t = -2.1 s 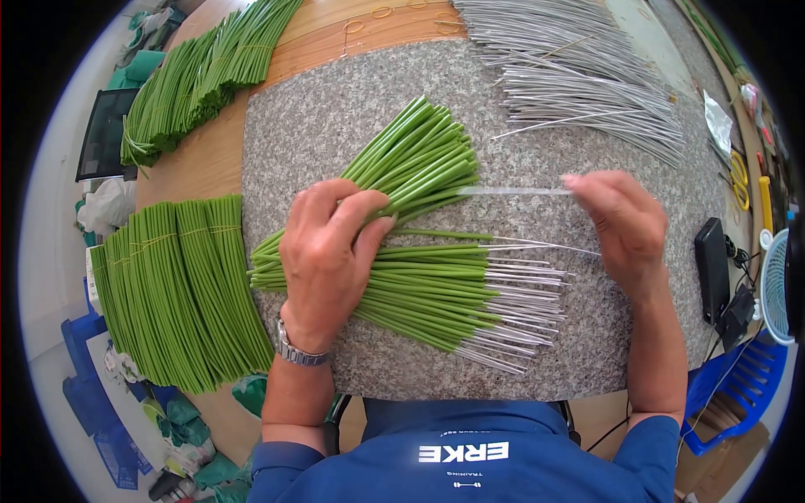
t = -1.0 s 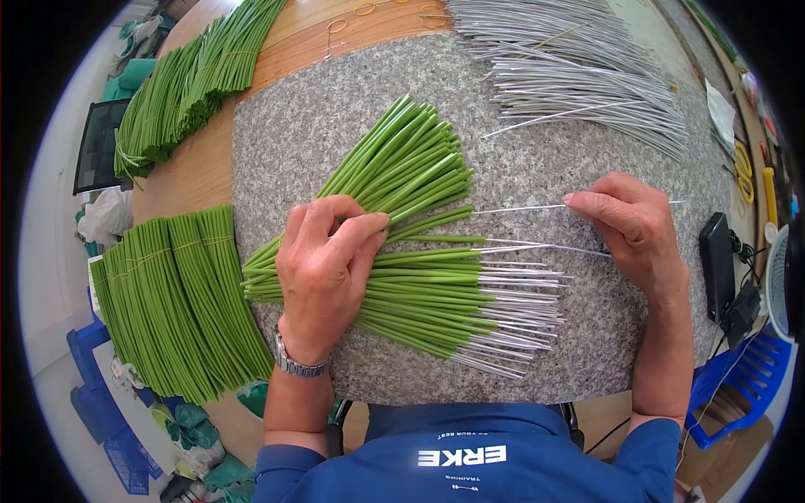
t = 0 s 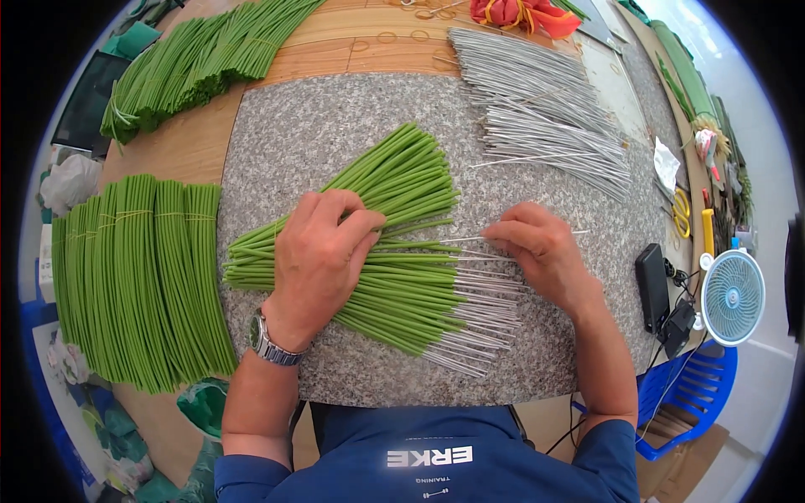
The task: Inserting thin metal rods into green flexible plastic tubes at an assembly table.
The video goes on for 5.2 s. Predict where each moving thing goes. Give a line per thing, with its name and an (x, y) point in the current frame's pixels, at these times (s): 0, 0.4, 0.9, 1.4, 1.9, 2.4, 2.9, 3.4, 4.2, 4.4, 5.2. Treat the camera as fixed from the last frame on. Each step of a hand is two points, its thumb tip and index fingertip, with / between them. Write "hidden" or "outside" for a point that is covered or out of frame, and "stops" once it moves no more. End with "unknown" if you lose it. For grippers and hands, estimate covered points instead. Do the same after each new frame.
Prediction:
thin metal rod: (498, 236) (486, 256) hidden hidden hidden hidden hidden hidden hidden hidden hidden
thin metal rod: (526, 160) (526, 160) (528, 167) (548, 232) (542, 233) (540, 233) (508, 235) stops
thin metal rod: hidden hidden hidden hidden hidden hidden hidden (555, 164) (543, 234) (543, 234) (528, 233)
right hand: (505, 246)/(487, 235) (482, 261)/(466, 240) (523, 173)/(525, 170) (532, 241)/(523, 230) (522, 240)/(514, 229) (519, 240)/(508, 226) (515, 198)/(511, 174) (547, 157)/(546, 152) (525, 238)/(517, 227) (524, 238)/(515, 228) (495, 240)/(483, 232)

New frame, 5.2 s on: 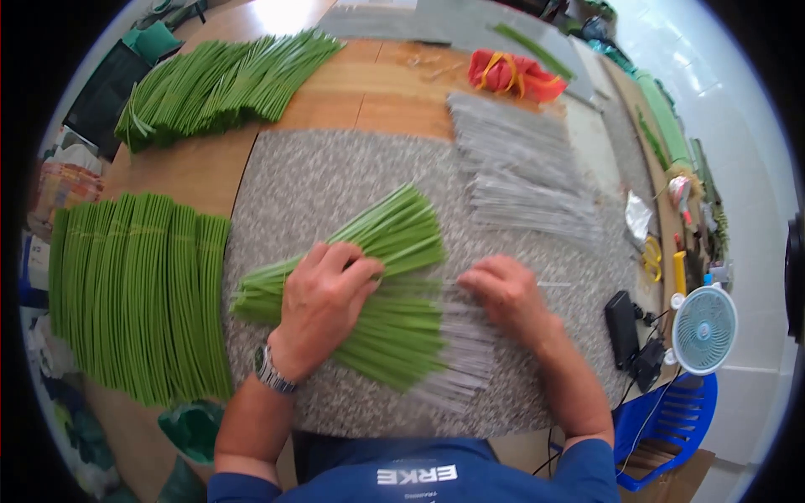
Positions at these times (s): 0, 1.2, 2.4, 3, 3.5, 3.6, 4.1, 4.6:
thin metal rod: (506, 283) (483, 306) (483, 306) (483, 306) hidden hidden hidden hidden
small bunch of metal rods: hidden (527, 227) (516, 280) (509, 287) (505, 290) (502, 291) (475, 336) (521, 288)
left hand: (368, 286)/(376, 271) (409, 347)/(413, 302) (411, 349)/(415, 302) (410, 349)/(415, 302) (414, 348)/(410, 294) stops
right hand: (475, 289)/(465, 282) (520, 237)/(516, 217) (507, 286)/(495, 271) (498, 295)/(483, 279) (496, 299)/(482, 283) (494, 302)/(481, 286) (470, 341)/(467, 332) (504, 293)/(499, 279)

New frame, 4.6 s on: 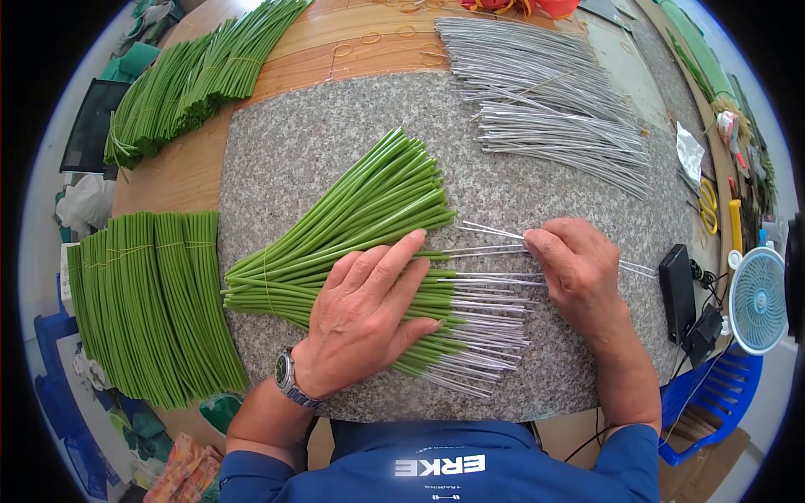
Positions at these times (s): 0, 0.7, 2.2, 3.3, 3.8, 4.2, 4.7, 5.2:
small bunch of metal rods: (558, 246) (548, 247) (531, 250) (548, 247) (531, 248) (528, 227) (493, 237) (497, 238)
left hand: (433, 328)/(420, 263) (433, 330)/(424, 263) (427, 333)/(424, 267) (417, 336)/(421, 274) (412, 329)/(416, 266) (417, 320)/(418, 262) (423, 317)/(423, 263) (426, 314)/(424, 261)
right hand: (538, 252)/(531, 236) (534, 253)/(528, 240) (522, 260)/(509, 251) (542, 254)/(529, 241) (477, 266)/(455, 243) (588, 251)/(603, 207) (553, 248)/(558, 195) (567, 258)/(578, 205)

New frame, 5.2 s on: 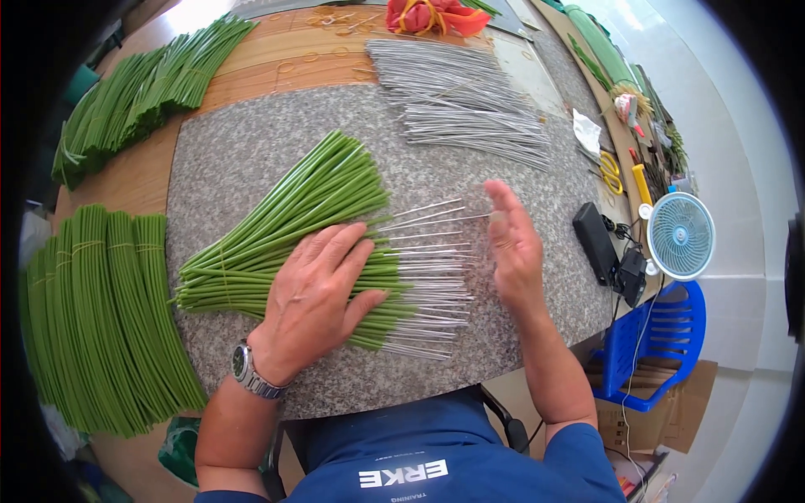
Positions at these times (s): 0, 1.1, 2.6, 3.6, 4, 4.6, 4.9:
small bunch of metal rods: (425, 216) (406, 249) hidden hidden hidden hidden hidden
small bunch of metal rods: hidden hidden hidden (482, 161) (638, 159) (468, 202) (479, 213)
left hand: (373, 293)/(365, 242) (385, 327)/(370, 250) (377, 321)/(339, 240) (381, 321)/(346, 245) (377, 320)/(346, 244) (376, 322)/(353, 242) (376, 328)/(351, 251)
right hand: (489, 218)/(490, 181) (433, 261)/(417, 222) (483, 161)/(482, 134) (484, 165)/(485, 159) (657, 155)/(663, 136) (478, 214)/(463, 195) (489, 221)/(481, 207)

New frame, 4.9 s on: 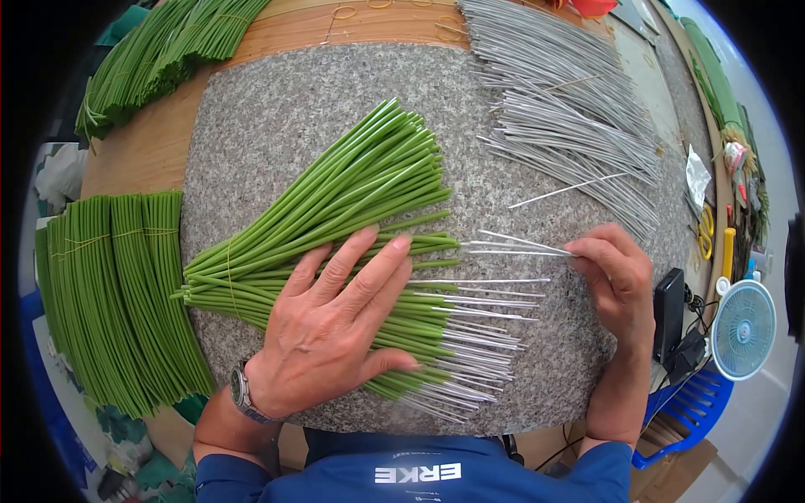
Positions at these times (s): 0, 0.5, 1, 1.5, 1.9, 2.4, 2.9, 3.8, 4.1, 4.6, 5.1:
small bunch of metal rods: (563, 251) (559, 259) (555, 259) (506, 283) (567, 265) (564, 262) (564, 265) (552, 263) (540, 257) (509, 280) (560, 267)
right hand: (572, 263)/(568, 247) (571, 267)/(574, 256) (567, 267)/(568, 256) (522, 288)/(517, 278) (577, 274)/(579, 263) (572, 271)/(573, 260) (577, 274)/(574, 263) (564, 269)/(555, 264) (557, 260)/(549, 256) (521, 286)/(518, 282) (571, 275)/(571, 267)

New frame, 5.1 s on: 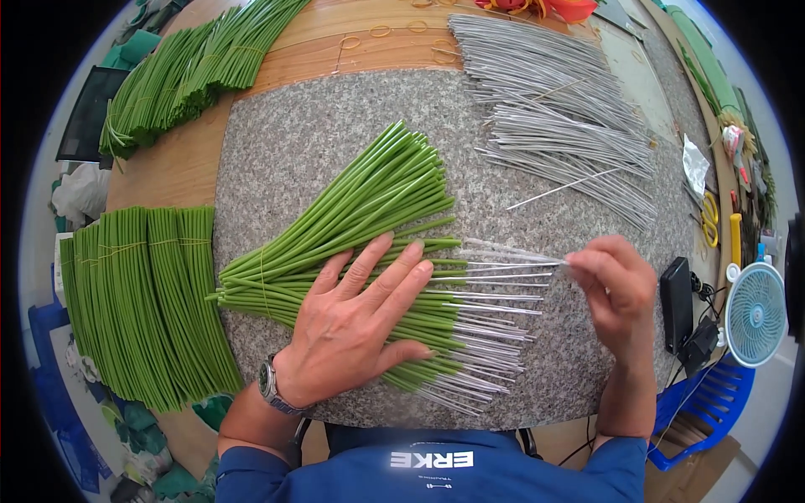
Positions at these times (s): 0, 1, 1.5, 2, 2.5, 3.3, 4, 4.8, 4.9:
small bunch of metal rods: (561, 262) (550, 252) (548, 253) (528, 265) (543, 252) (543, 251) (532, 252) stops
thin metal rod: hidden hidden hidden hidden hidden hidden (571, 181) (704, 158) (594, 185)
right hand: (573, 269)/(571, 261) (553, 260)/(556, 252) (551, 263)/(555, 255) (540, 271)/(540, 268) (556, 267)/(549, 258) (548, 258)/(535, 249) (567, 204)/(550, 189) (693, 146)/(702, 130) (572, 190)/(558, 176)

